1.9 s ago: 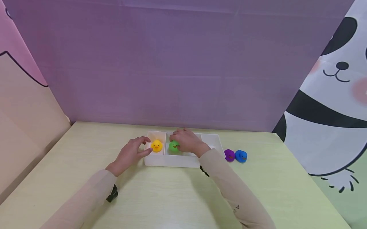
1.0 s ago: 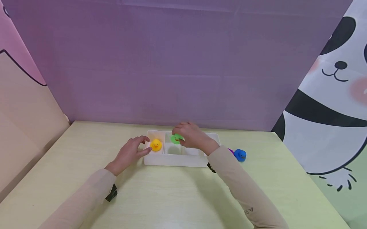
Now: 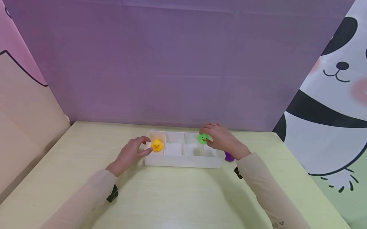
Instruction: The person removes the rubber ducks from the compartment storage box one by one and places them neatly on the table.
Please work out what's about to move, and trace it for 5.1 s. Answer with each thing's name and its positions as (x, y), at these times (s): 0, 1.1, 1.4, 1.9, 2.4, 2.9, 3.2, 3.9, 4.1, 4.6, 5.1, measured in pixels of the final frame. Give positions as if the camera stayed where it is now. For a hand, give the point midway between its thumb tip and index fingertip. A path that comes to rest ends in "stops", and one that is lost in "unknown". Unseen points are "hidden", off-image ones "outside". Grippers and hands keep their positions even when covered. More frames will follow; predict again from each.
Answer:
green rubber duck: (203, 139) (235, 142) (241, 146) (252, 149) (254, 157) (254, 158) (255, 159) (254, 158) (254, 158) (254, 159) hidden
right hand: (210, 138) (241, 141) (247, 145) (257, 148) (260, 155) (260, 157) (260, 157) (260, 156) (261, 155) (257, 152) (246, 150)

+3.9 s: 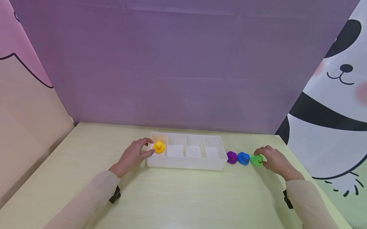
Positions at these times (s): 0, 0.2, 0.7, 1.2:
right hand: (262, 158) (264, 157) (260, 155) (249, 152)

